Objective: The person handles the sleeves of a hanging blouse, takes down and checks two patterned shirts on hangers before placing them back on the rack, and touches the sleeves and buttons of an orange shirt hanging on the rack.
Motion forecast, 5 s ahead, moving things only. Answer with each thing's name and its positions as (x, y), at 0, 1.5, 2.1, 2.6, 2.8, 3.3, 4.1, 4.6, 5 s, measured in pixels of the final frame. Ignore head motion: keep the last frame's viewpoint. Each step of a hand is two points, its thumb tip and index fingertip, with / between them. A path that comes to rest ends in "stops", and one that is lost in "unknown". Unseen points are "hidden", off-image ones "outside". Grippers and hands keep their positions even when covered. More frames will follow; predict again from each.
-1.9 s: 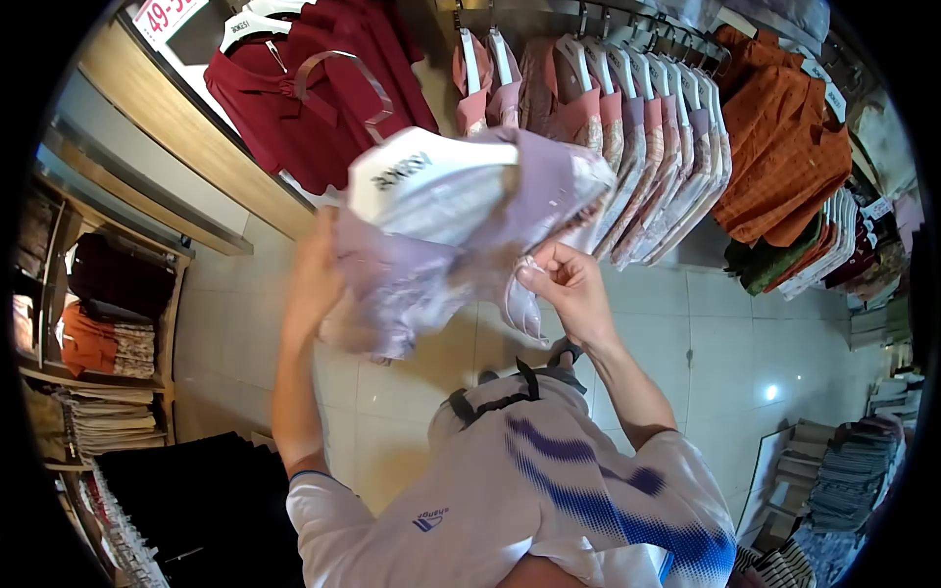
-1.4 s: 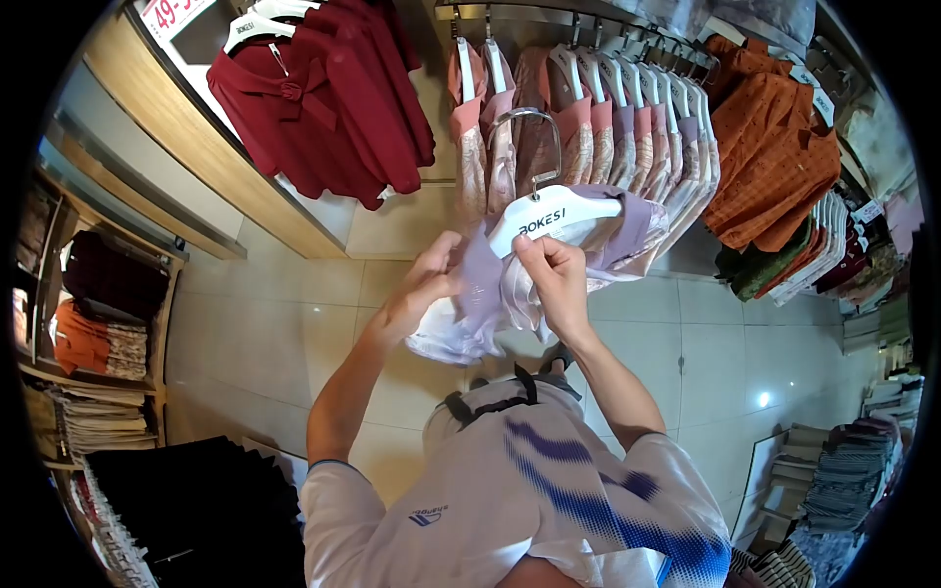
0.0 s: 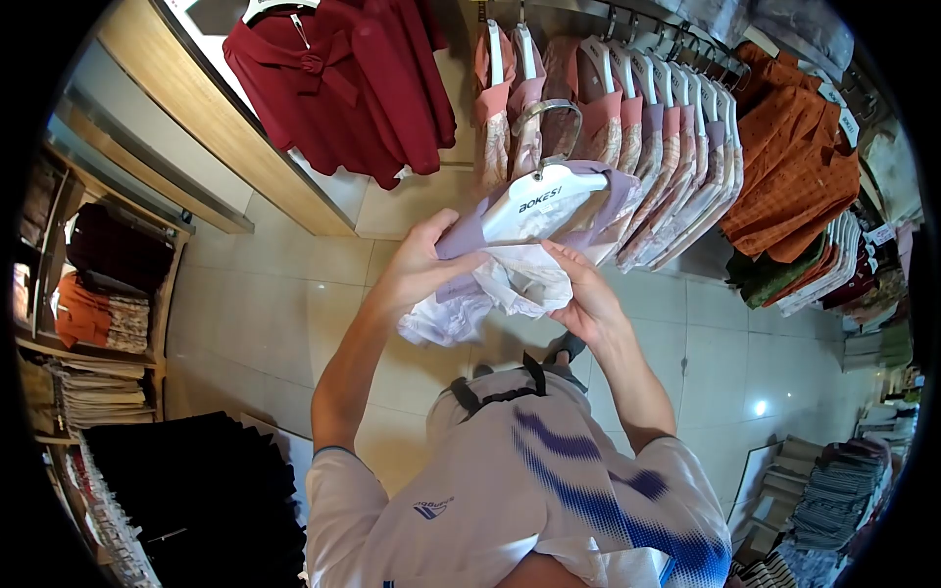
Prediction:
lilac-collared floral shirt on white hanger: (515, 257) (511, 258) (497, 281) (498, 282) (495, 280) (493, 270) (489, 277) (489, 277) (501, 284)
left hand: (489, 257)/(476, 237) (458, 264)/(435, 238) (419, 283)/(400, 257) (439, 285)/(422, 259) (450, 281)/(422, 260) (440, 277)/(411, 257) (423, 287)/(402, 261) (420, 269)/(412, 238) (414, 262)/(414, 250)
right hand: (548, 238)/(528, 245) (567, 323)/(574, 319) (608, 220)/(614, 212) (609, 224)/(614, 205) (610, 223)/(607, 202) (614, 213)/(601, 188) (590, 222)/(596, 215) (581, 267)/(584, 236) (580, 282)/(589, 253)

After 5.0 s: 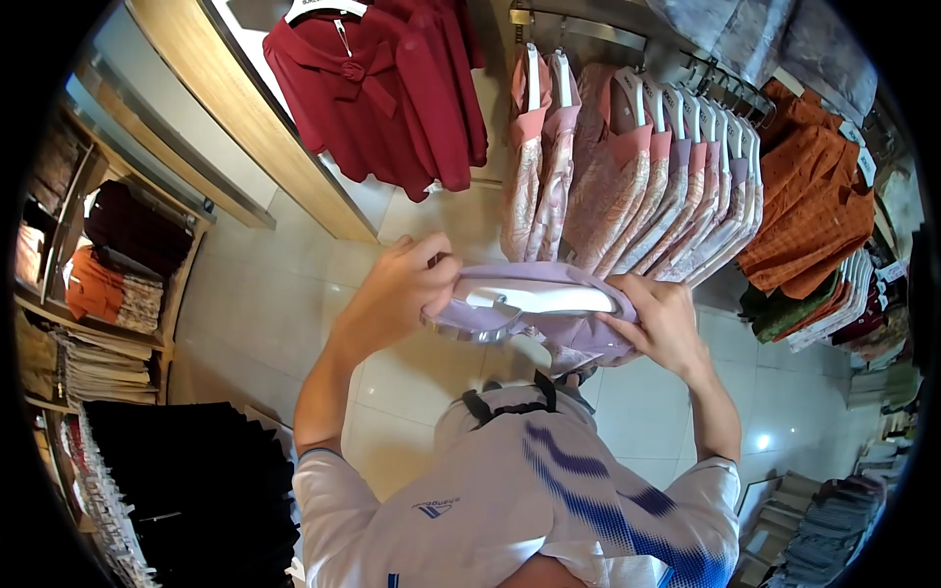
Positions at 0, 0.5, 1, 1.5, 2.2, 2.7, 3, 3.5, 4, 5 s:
lilac-collared floral shirt on white hanger: (532, 312) (526, 314) (524, 310) (525, 307) (529, 304) (523, 270) (523, 254) (520, 247) (514, 245) (515, 260)
left hand: (451, 283)/(453, 272) (447, 270)/(457, 261) (463, 296)/(474, 257) (458, 284)/(467, 265) (466, 293)/(440, 266) (452, 242)/(415, 222) (443, 223)/(414, 209) (437, 214)/(422, 198) (420, 218)/(411, 194) (423, 237)/(410, 215)
right hand: (605, 315)/(615, 287) (607, 310)/(613, 281) (612, 306)/(614, 274) (614, 304)/(615, 274) (617, 301)/(619, 264) (639, 256)/(642, 225) (656, 235)/(666, 208) (620, 238)/(612, 236) (620, 253)/(611, 252) (613, 279)/(608, 278)

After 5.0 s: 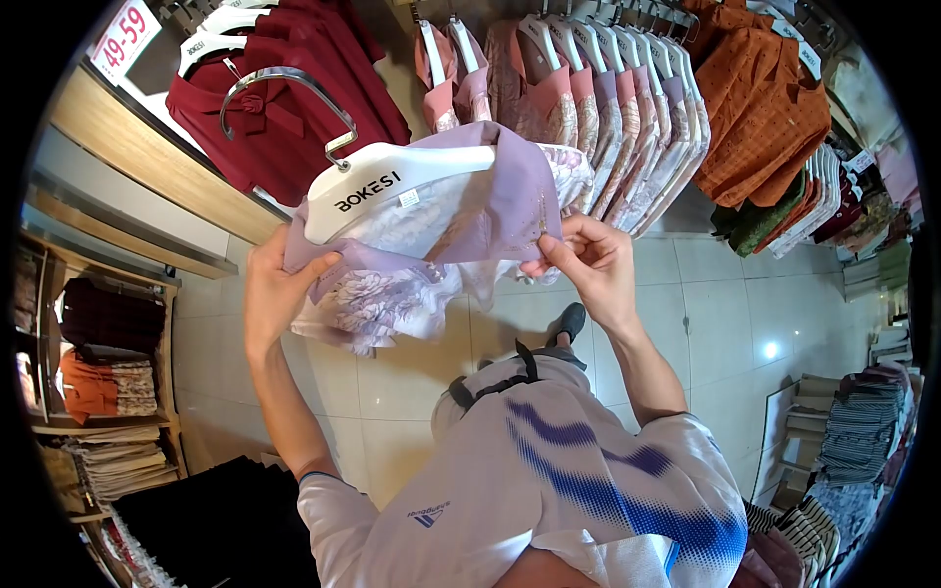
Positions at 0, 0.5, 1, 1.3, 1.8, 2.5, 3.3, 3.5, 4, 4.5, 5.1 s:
lilac-collared floral shirt on white hanger: (434, 250) (446, 251) (449, 253) (439, 252) (438, 271) (459, 267) (453, 278) (456, 275) (452, 264) (446, 262) (475, 197)
left hand: (337, 253)/(320, 235) (351, 257)/(335, 238) (352, 263)/(341, 235) (351, 262)/(338, 238) (368, 264)/(335, 254) (371, 269)/(349, 259) (378, 289)/(368, 270) (373, 279)/(371, 269) (349, 272)/(363, 282) (368, 227)/(385, 222) (429, 286)/(402, 267)
right hand: (547, 240)/(541, 240) (532, 238)/(538, 227) (505, 236)/(500, 201) (515, 263)/(510, 248) (530, 213)/(540, 185) (564, 204)/(581, 185) (570, 213)/(581, 190) (567, 211)/(580, 191) (560, 208)/(573, 188) (539, 198)/(553, 187) (606, 110)/(606, 123)

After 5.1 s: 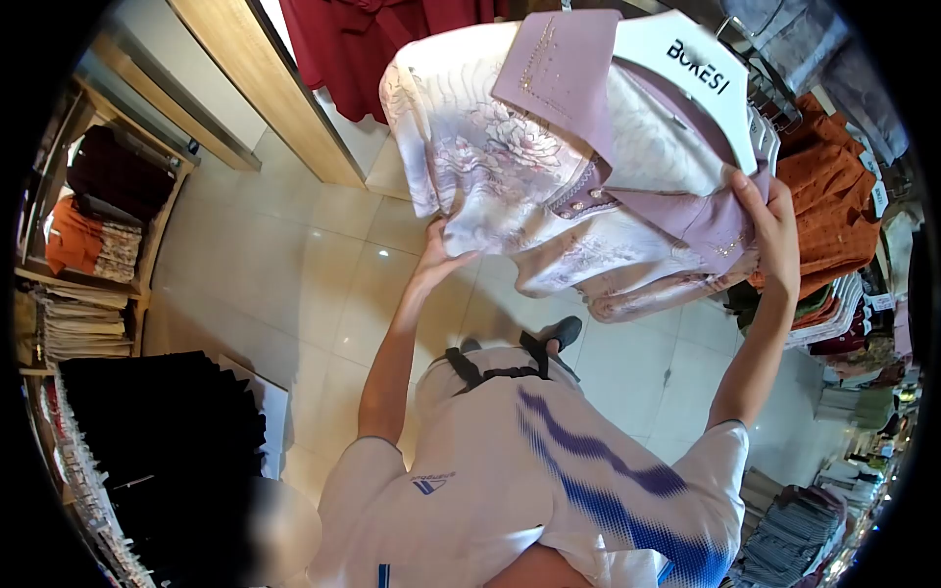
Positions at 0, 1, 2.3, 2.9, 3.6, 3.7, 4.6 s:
lilac-collared floral shirt on white hanger: (573, 184) (587, 189) (567, 198) (542, 206) (536, 195) (540, 189) (548, 186)
left hand: (477, 248)/(455, 220) (444, 289)/(452, 296) (566, 94)/(608, 104) (496, 92)/(546, 99) (457, 138)/(451, 128) (472, 181)/(461, 168) (513, 256)/(523, 254)
right hand: (738, 170)/(726, 178) (764, 140)/(761, 153) (642, 175)/(644, 164) (603, 211)/(599, 208) (620, 210)/(607, 201) (628, 200)/(614, 192) (618, 180)/(612, 171)

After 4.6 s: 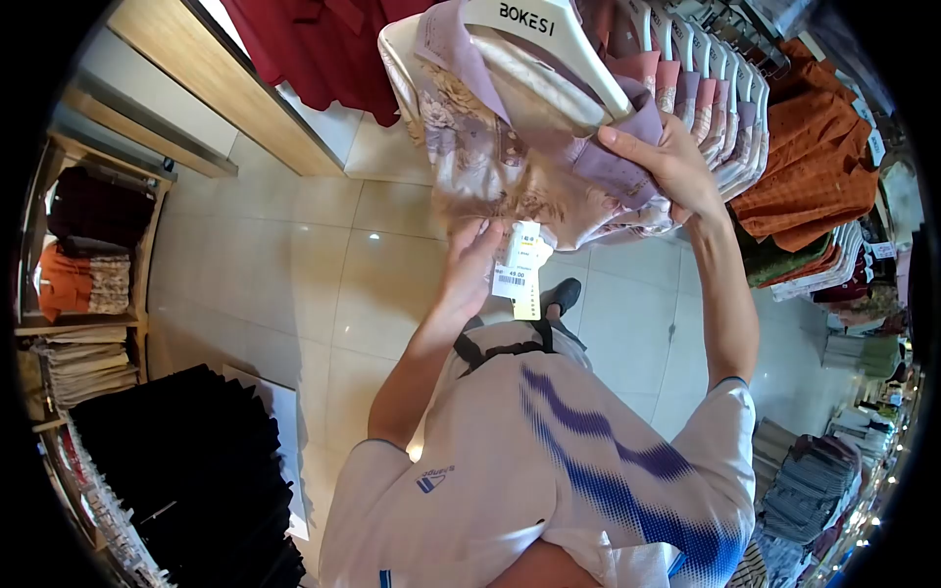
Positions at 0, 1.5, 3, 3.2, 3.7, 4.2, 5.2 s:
lilac-collared floral shirt on white hanger: (529, 147) (637, 213) (576, 103) (578, 108) (568, 103) stops
left hand: (499, 225)/(510, 221) (514, 257)/(512, 263) (461, 280)/(461, 285) (470, 275)/(469, 282) (501, 280)/(499, 286) (594, 294)/(587, 299) (752, 304)/(747, 306)
right hand: (605, 129)/(596, 122) (728, 237)/(725, 221) (601, 50)/(602, 57) (608, 68)/(617, 70) (619, 290)/(614, 293) (647, 303)/(642, 303) (749, 351)/(745, 350)

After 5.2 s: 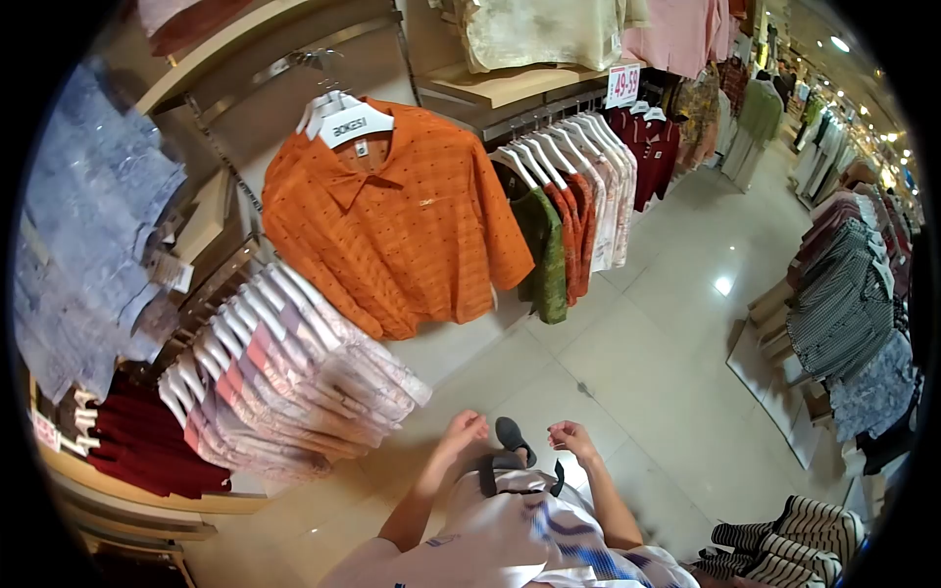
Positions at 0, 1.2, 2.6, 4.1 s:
orange dotted shirt: (390, 223) (387, 218) (454, 231) (458, 205)
left hand: (483, 417)/(484, 422) (504, 326)/(505, 333) (570, 320)/(569, 316) (533, 248)/(540, 245)
right hand: (553, 430)/(552, 431) (526, 274)/(530, 276) (576, 301)/(565, 300) (595, 222)/(582, 225)

